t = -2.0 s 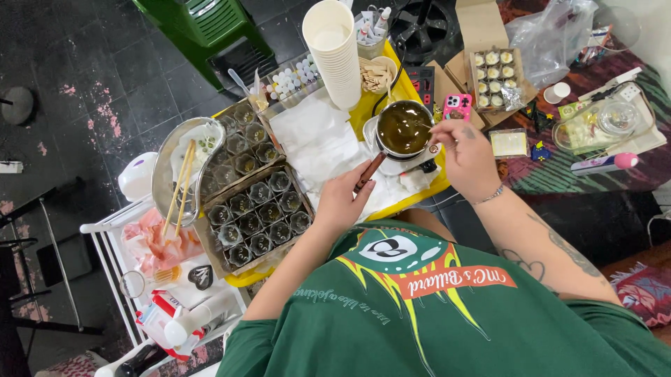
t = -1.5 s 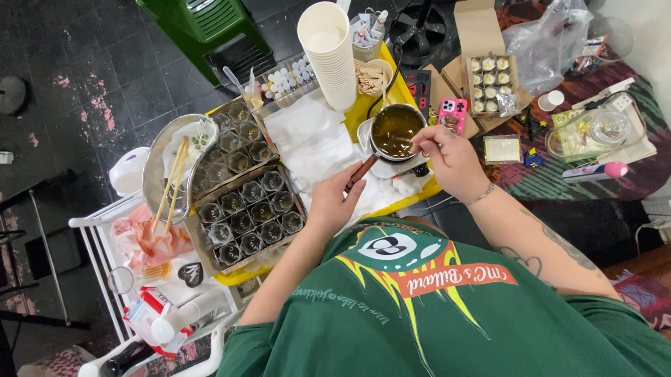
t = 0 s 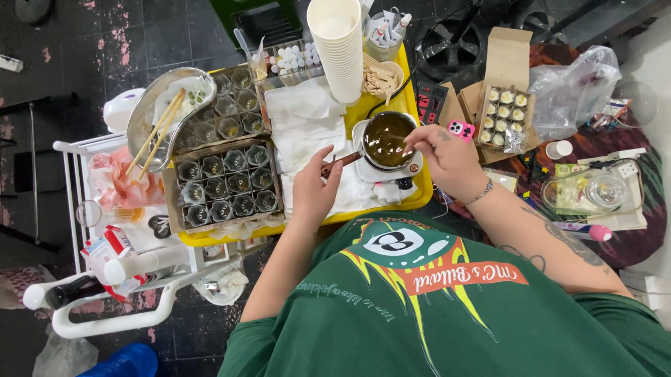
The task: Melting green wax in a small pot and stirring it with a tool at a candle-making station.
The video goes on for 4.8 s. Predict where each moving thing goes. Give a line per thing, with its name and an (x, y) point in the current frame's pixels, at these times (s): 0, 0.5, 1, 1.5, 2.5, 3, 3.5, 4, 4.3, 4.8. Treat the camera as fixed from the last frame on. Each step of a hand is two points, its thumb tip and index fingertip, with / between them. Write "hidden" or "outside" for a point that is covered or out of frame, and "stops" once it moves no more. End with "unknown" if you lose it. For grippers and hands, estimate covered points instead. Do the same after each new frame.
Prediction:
long metal stirring spoon: (401, 138) (404, 155) (419, 145) (416, 139) (415, 149) (422, 142) (405, 147) (417, 159) (407, 143) (397, 170)
right hand: (419, 143)/(412, 140) (420, 155)/(414, 151) (434, 148)/(427, 145) (434, 143)/(428, 140) (427, 149)/(421, 146) (440, 141)/(436, 136) (422, 147)/(418, 141) (432, 150)/(429, 141) (425, 153)/(417, 142) (401, 184)/(393, 174)

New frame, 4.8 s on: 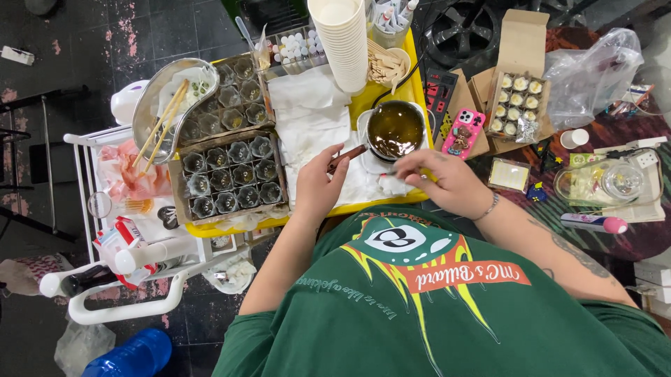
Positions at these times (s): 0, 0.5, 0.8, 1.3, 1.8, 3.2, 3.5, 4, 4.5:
long metal stirring spoon: (404, 163) (424, 145) (408, 146) (418, 157) (428, 151) (422, 142) (420, 147) (419, 140) (408, 128)
right hand: (408, 178)/(399, 168) (442, 140)/(436, 143) (420, 156)/(413, 156) (434, 154)/(426, 157) (446, 148)/(438, 150) (450, 137)/(442, 138) (444, 138)/(434, 139) (440, 135)/(433, 137) (424, 135)/(420, 138)

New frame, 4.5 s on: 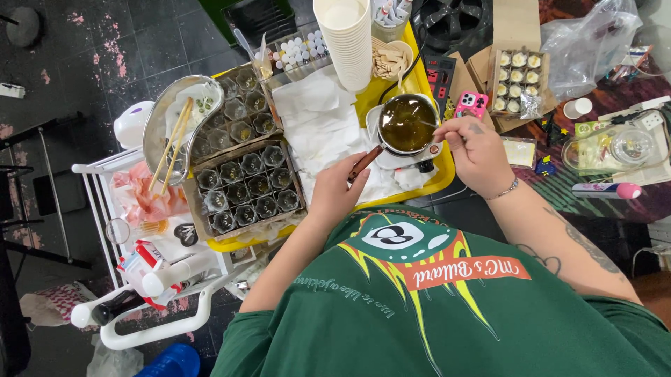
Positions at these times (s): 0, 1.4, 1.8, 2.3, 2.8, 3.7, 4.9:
long metal stirring spoon: (429, 126) (420, 126) (438, 141) (429, 124) (417, 143) (411, 135) (430, 134)
right hand: (446, 132)/(442, 134) (437, 131)/(432, 127) (459, 128)/(454, 127) (447, 131)/(441, 127) (434, 145)/(431, 139) (420, 153)/(415, 148) (450, 141)/(438, 133)

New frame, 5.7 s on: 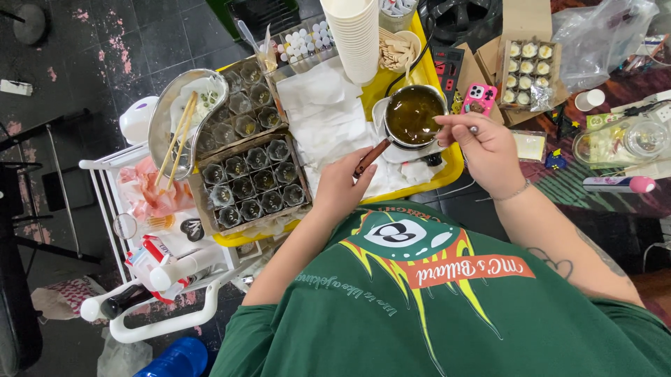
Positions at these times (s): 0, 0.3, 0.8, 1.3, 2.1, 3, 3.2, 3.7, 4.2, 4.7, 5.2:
long metal stirring spoon: (435, 130) (440, 115) (429, 135) (446, 137) (431, 138) (423, 120) (445, 111) (428, 112) (420, 103) (408, 107) (407, 108)
left hand: (376, 167)/(372, 149) (374, 167)/(371, 151) (375, 168)/(371, 151) (376, 168)/(372, 151) (375, 170)/(371, 150) (377, 173)/(372, 153) (382, 182)/(376, 157) (406, 142)/(407, 123) (417, 116)/(416, 104) (410, 117)/(408, 113) (409, 119)/(408, 113)
right hand: (454, 127)/(441, 121) (457, 123)/(449, 115) (447, 137)/(436, 134) (463, 129)/(455, 128) (444, 138)/(436, 137) (440, 128)/(430, 125) (463, 113)/(458, 106) (441, 116)/(431, 111) (415, 112)/(408, 91) (432, 162)/(448, 162) (426, 163)/(444, 173)

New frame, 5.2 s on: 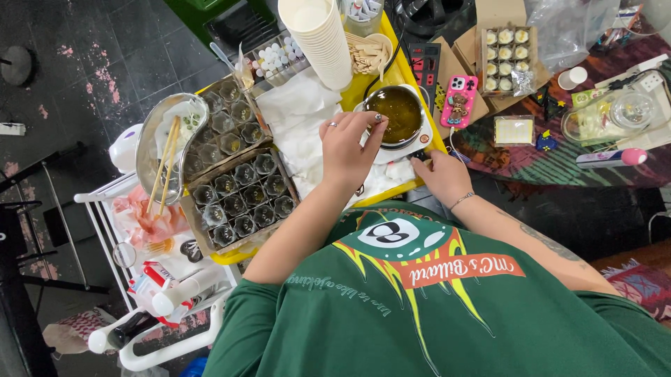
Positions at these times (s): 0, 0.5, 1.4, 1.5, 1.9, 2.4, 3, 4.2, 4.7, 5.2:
long metal stirring spoon: (379, 117) (377, 116) (376, 114) (376, 114) (377, 114) (381, 116) (383, 116) (412, 128) (417, 103) (373, 100)
left hand: (383, 127)/(380, 122) (381, 126)/(379, 121) (380, 125)/(378, 120) (381, 125)/(379, 120) (380, 126)/(378, 121) (383, 126)/(379, 121) (383, 127)/(381, 123) (360, 188)/(347, 163) (364, 191)/(353, 164) (365, 189)/(359, 169)
right hand: (411, 163)/(431, 171) (413, 161)/(429, 156) (409, 163)/(432, 156) (409, 164)/(428, 154) (410, 164)/(429, 158) (412, 162)/(427, 164) (411, 162)/(427, 158) (411, 124)/(407, 129) (414, 88)/(414, 94) (371, 94)/(368, 100)

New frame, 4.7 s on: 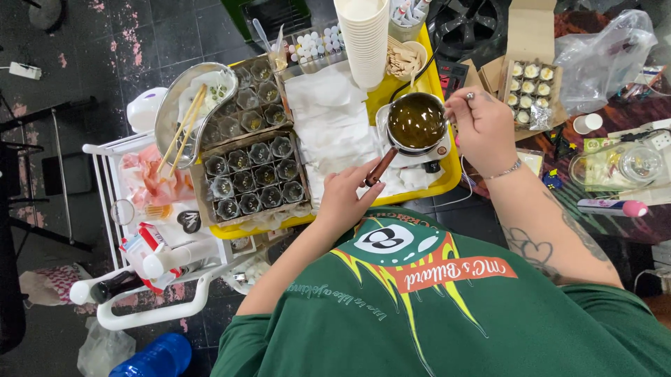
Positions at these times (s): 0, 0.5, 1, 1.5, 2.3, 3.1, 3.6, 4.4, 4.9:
long metal stirring spoon: (453, 113) (412, 101) (474, 105) (490, 116) (497, 107) (506, 130) (525, 129) (516, 129) (500, 121)
small steel pot with wooden handle: (416, 123) (420, 127) (426, 126) (432, 131) (420, 117) stops
left hand: (382, 189)/(377, 160) (384, 187)/(381, 166) (385, 189)/(383, 167) (389, 195)/(386, 173) (372, 183)/(372, 164) (355, 187)/(359, 172) (355, 188)/(359, 172) (361, 185)/(365, 170) (361, 183)/(365, 168)
right hand: (454, 98)/(452, 104) (411, 95)/(406, 101) (486, 91)/(478, 101) (524, 113)/(511, 118) (531, 99)/(519, 105) (556, 131)/(549, 131) (587, 134)/(582, 131) (568, 121)/(567, 124) (551, 116)/(550, 118)

